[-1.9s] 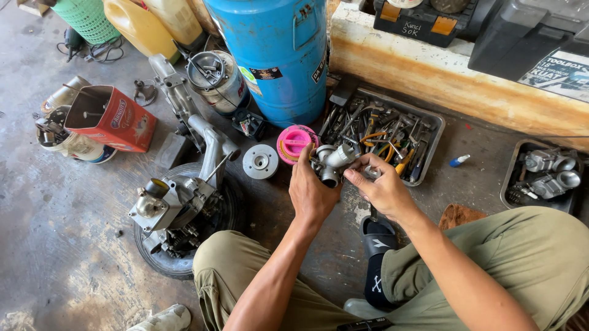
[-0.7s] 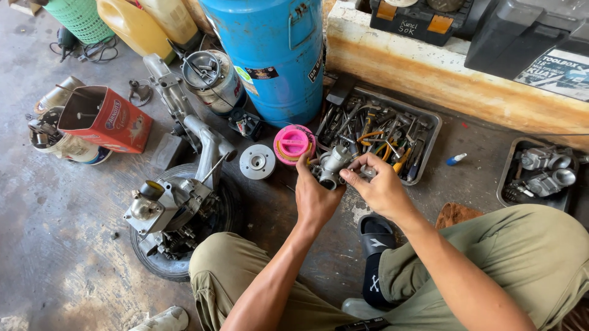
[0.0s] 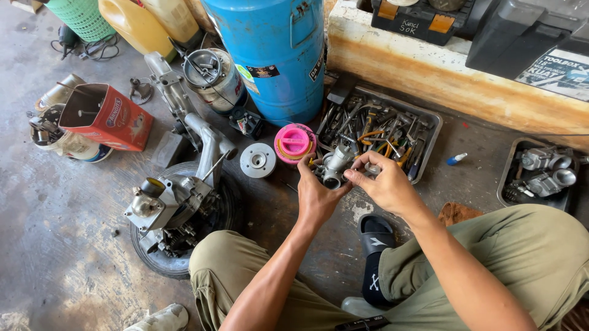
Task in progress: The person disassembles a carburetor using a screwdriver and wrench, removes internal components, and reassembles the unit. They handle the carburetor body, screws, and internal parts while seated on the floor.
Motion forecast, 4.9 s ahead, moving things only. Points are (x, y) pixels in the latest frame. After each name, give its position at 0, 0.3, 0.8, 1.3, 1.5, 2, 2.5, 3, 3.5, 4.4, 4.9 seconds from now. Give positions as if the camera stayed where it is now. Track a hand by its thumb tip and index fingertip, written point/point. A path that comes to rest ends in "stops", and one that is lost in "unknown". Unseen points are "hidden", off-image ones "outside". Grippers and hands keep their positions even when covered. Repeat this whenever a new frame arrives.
silver combination wrench: (371, 170) (372, 168) (369, 176) (367, 180) (367, 180) (371, 176) (369, 175) (374, 172) (373, 173) (371, 186) (368, 196)
left hand: (352, 183)/(311, 155) (352, 183)/(310, 152) (350, 179)/(308, 152) (346, 178)/(306, 151) (345, 180)/(306, 151) (345, 181)/(306, 153) (344, 183)/(306, 151) (346, 181)/(307, 151) (347, 180)/(306, 150) (351, 179)/(306, 148) (349, 177)/(303, 143)
right hand: (349, 174)/(354, 170) (348, 171)/(353, 167) (343, 169)/(349, 163) (342, 176)/(348, 163) (343, 177)/(348, 166) (346, 172)/(350, 165) (345, 177)/(346, 166) (348, 172)/(352, 163) (353, 171)/(359, 160) (358, 162)/(362, 156) (360, 164)/(359, 159)

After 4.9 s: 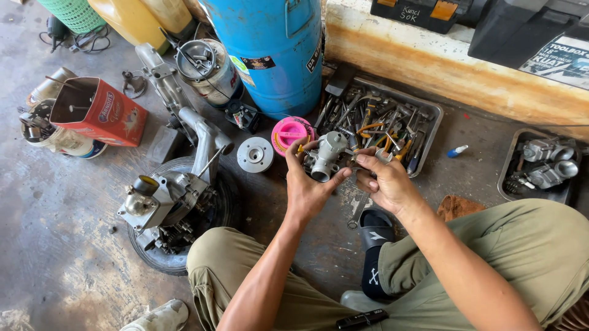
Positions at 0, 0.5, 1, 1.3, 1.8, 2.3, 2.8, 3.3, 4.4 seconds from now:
silver carburetor body: (326, 156) (322, 157) (321, 156) (319, 155) (330, 168) (334, 173) (313, 158) (311, 157) (350, 195)
silver combination wrench: (369, 191) (371, 187) (367, 192) (367, 193) (372, 193) (375, 194) (375, 195) (372, 195) (377, 203)
small brass carburetor fitting: (352, 159) (350, 160) (350, 161) (350, 161) (358, 159) (360, 161) (358, 162) (357, 160) (352, 173)
left hand: (349, 173)/(302, 138) (348, 174)/(299, 137) (347, 173)/(297, 136) (347, 174)/(292, 133) (352, 195)/(311, 163) (356, 205)/(312, 170) (335, 177)/(300, 160) (325, 166)/(277, 135) (348, 183)/(351, 162)
right hand: (360, 159)/(359, 154) (357, 162)/(359, 152) (360, 158)/(356, 151) (361, 154)/(354, 149) (368, 155)/(360, 149) (371, 158)/(364, 151) (370, 156)/(362, 151) (368, 153)/(361, 148) (357, 164)/(358, 168)

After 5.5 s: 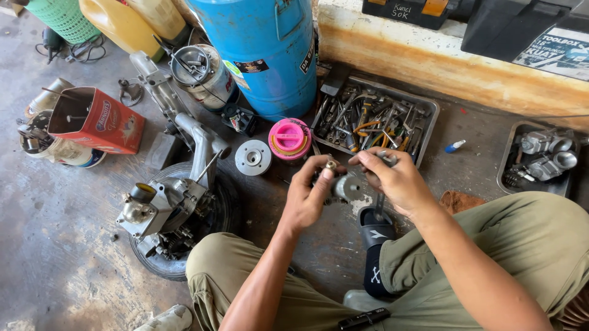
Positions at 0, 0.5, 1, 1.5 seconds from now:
silver carburetor body: (342, 186) (325, 173) (333, 176) (337, 171)
silver combination wrench: (382, 191) (370, 200) (362, 192) (381, 172)
small brass carburetor fitting: (330, 166) (306, 155) (315, 158) (288, 148)
left hand: (330, 172)/(340, 166) (306, 160)/(317, 151) (317, 161)/(327, 155) (286, 151)/(297, 146)
right hand: (359, 155)/(353, 165) (341, 193)/(340, 186) (332, 187)/(335, 155) (356, 170)/(362, 150)

